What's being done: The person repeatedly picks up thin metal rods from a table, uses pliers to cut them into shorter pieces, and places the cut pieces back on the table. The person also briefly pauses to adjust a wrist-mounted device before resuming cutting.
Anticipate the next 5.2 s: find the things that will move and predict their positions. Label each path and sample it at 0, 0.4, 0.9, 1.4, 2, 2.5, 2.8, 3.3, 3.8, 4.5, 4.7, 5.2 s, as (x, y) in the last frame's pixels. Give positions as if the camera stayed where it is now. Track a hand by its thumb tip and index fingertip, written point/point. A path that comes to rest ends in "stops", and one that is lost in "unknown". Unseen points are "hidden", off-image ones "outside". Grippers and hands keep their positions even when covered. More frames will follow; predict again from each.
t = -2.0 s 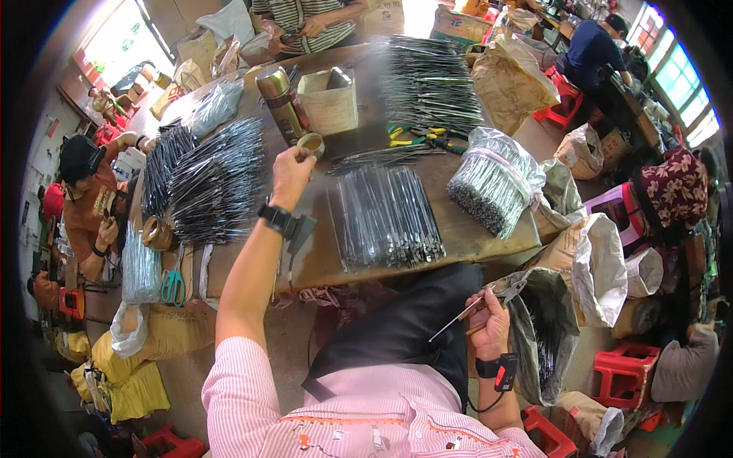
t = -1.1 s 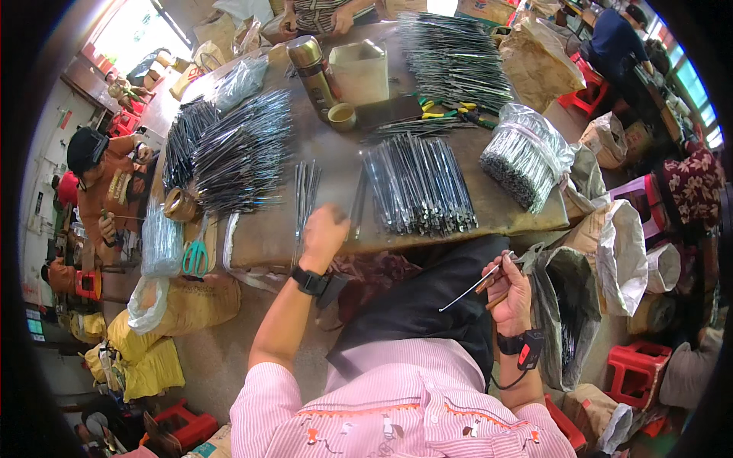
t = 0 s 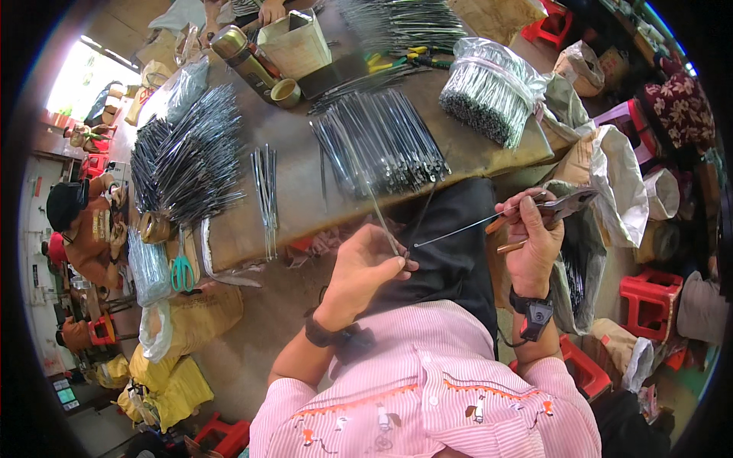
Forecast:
brown-handled pliers: (546, 212) (547, 213) (547, 212) (536, 204) (485, 213) (482, 219) (481, 220) (477, 223) (493, 234) (455, 253) stops
thin metal rod: (460, 229) (458, 228) (462, 232) (458, 227) (445, 239) (446, 246) (449, 243) (451, 234) (446, 235) (449, 233) (447, 231) (444, 228)
hinged metal rib: (380, 218) (368, 208) (361, 203) (363, 203) (395, 203) (427, 208) (459, 230) (423, 241) (471, 284) (475, 290) (474, 286) (470, 277)
left hand: (402, 259)/(396, 244) (407, 259)/(401, 247) (412, 261)/(405, 247) (415, 263)/(416, 240) (426, 273)/(433, 251) (428, 255)/(441, 248) (419, 239)/(439, 253) (431, 258)/(430, 255) (425, 255)/(428, 242) (423, 256)/(432, 242) (423, 254)/(432, 242) (419, 251)/(428, 240)
right hand: (526, 200)/(525, 192) (521, 202)/(522, 193) (519, 205)/(519, 196) (509, 194)/(509, 188) (463, 220)/(458, 210) (459, 225)/(455, 217) (457, 228)/(454, 218) (449, 237)/(449, 228) (496, 231)/(475, 227) (463, 282)/(447, 232) (468, 276)/(451, 229) (465, 269)/(454, 244)

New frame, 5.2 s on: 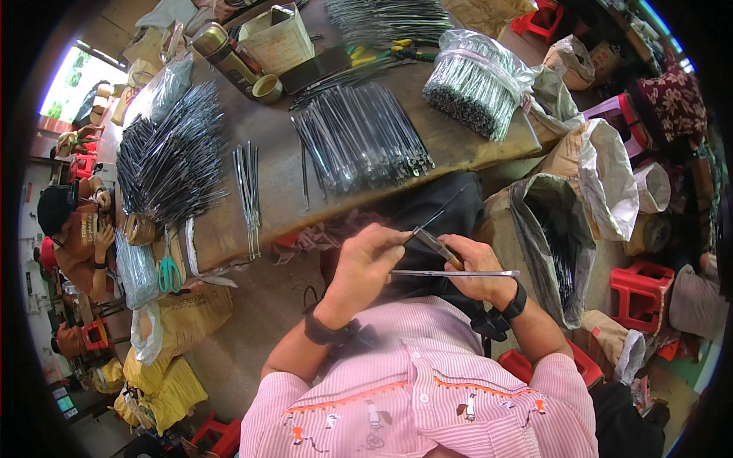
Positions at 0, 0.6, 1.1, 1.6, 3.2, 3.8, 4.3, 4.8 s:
brown-handled pliers: (436, 246) (408, 240) (402, 233) (402, 224) (518, 159) (528, 156) (520, 124) (480, 174)
thin metal rod: (427, 223) (384, 219) (377, 213) hidden hidden hidden hidden hidden
hinged metal rib: (454, 274) (395, 211) (388, 204) (241, 201) hidden hidden hidden hidden
hinged metal rib: hidden hidden hidden hidden (277, 197) (286, 193) (313, 187) (374, 180)
thin metal rod: hidden hidden hidden hidden hidden (512, 134) (511, 134) (441, 182)
left hand: (402, 248)/(410, 237) (362, 257)/(356, 233) (347, 252)/(346, 233) (281, 226)/(276, 220) (285, 232)/(282, 217) (293, 234)/(288, 222) (319, 234)/(315, 220) (378, 243)/(378, 226)
right hand: (450, 264)/(439, 240) (422, 260)/(411, 241) (413, 253)/(404, 236) (412, 253)/(400, 230) (505, 157)/(503, 154) (513, 152)/(514, 149) (520, 112)/(515, 111) (467, 165)/(462, 162)

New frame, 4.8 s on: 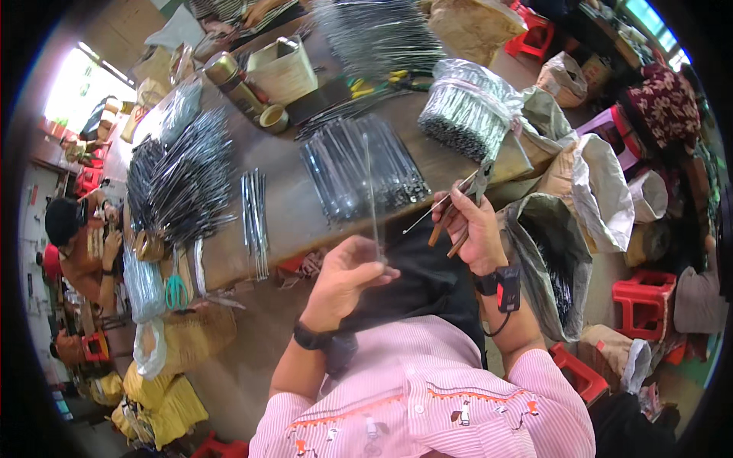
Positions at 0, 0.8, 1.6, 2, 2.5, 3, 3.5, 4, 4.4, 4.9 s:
brown-handled pliers: (472, 197) (456, 218) (443, 216) (457, 229) (441, 252) (441, 252) (420, 240) (452, 229) (435, 249) (431, 249)
hinged metal rib: (373, 206) (345, 210) (385, 248) (422, 258) (455, 279) (459, 273) (350, 224) hidden hidden hidden
thin metal rod: (435, 206) (424, 225) (418, 236) (416, 225) (428, 225) (430, 226) hidden hidden hidden hidden
left hand: (378, 264)/(377, 248) (389, 257)/(382, 246) (400, 260)/(402, 256) (399, 251)/(401, 243) (401, 248)/(410, 235) (407, 250)/(413, 236) (337, 245)/(333, 234) (312, 190)/(299, 174) (418, 176)/(410, 151) (410, 187)/(402, 157)
right hand: (459, 190)/(454, 187) (424, 225)/(428, 210) (416, 233)/(418, 227) (463, 222)/(439, 230) (449, 285)/(433, 246) (453, 272)/(447, 257) (435, 263)/(423, 239) (453, 263)/(441, 242) (437, 274)/(432, 262) (434, 274)/(428, 262)

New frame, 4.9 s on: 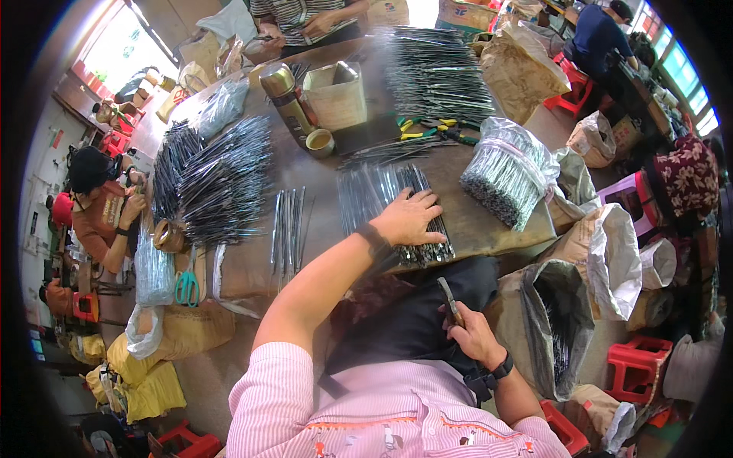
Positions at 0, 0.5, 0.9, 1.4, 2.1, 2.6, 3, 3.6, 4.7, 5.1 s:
small bunch of dark metal rods: (389, 151) (389, 151) (402, 148) (399, 150) (402, 147) (418, 139) (425, 143) (370, 158) (376, 157) (370, 158)
left hand: (441, 239)/(438, 207) (378, 159)/(371, 157) (385, 163)/(379, 159) (378, 156)/(376, 153) (372, 154)/(376, 144) (409, 162)/(404, 151) (415, 161)/(414, 147) (426, 159)/(421, 147) (439, 157)/(438, 154) (430, 158)/(442, 149)

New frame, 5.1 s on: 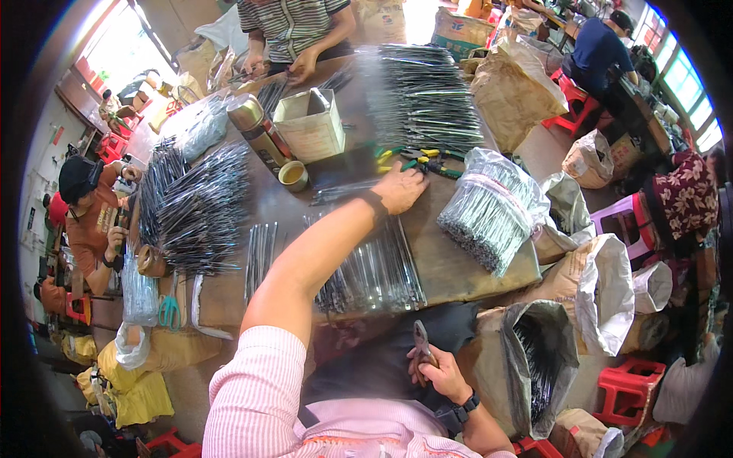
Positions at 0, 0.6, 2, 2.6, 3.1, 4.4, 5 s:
brown-handled pliers: (421, 345) (423, 344) (516, 313) (516, 288) (526, 266) (474, 347) (440, 333)
hinged metal rib: hidden hidden (299, 266) (298, 320) (339, 347) (352, 326) (387, 319)
left hand: (411, 191)/(424, 181) (319, 203)/(317, 188) (292, 288)/(298, 283) (300, 357)/(306, 339) (335, 371)/(338, 354) (372, 368)/(374, 355) (382, 371)/(389, 366)
right hand: (421, 367)/(410, 356) (421, 367)/(413, 358) (507, 312)/(504, 307) (503, 284)/(500, 290) (528, 255)/(524, 257) (431, 344)/(436, 332) (411, 340)/(413, 329)

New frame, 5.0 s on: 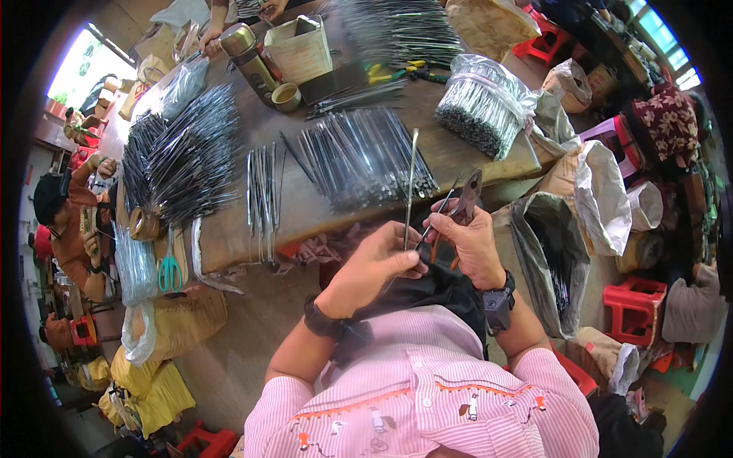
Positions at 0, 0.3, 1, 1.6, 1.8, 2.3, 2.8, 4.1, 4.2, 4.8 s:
brown-handled pliers: (463, 206) (464, 208) (449, 245) (450, 242) (447, 238) (440, 227) (454, 216) (516, 176) (514, 172) (515, 187)
hinged metal rib: (410, 192) (385, 224) (465, 281) (468, 273) (471, 271) (433, 203) (256, 198) hidden hidden hidden
thin metal rod: (435, 215) (440, 210) (440, 222) (438, 217) (438, 216) (421, 204) hidden hidden hidden hidden
hinged metal rib: hidden hidden hidden hidden hidden hidden hidden (321, 178) (324, 177) (316, 193)
left hand: (414, 249)/(419, 246) (416, 235)/(414, 237) (412, 242)/(423, 229) (413, 237)/(421, 224) (415, 240)/(423, 228) (383, 242)/(380, 219) (259, 218)/(253, 219) (313, 221)/(316, 206) (317, 221)/(319, 206) (313, 238)/(314, 223)
right hand: (435, 217)/(434, 208) (439, 217)/(434, 210) (453, 279)/(437, 241) (458, 266)/(444, 235) (461, 258)/(452, 240) (449, 249)/(439, 229) (452, 245)/(439, 220) (503, 175)/(502, 178) (499, 170)/(499, 175) (517, 167)/(511, 170)

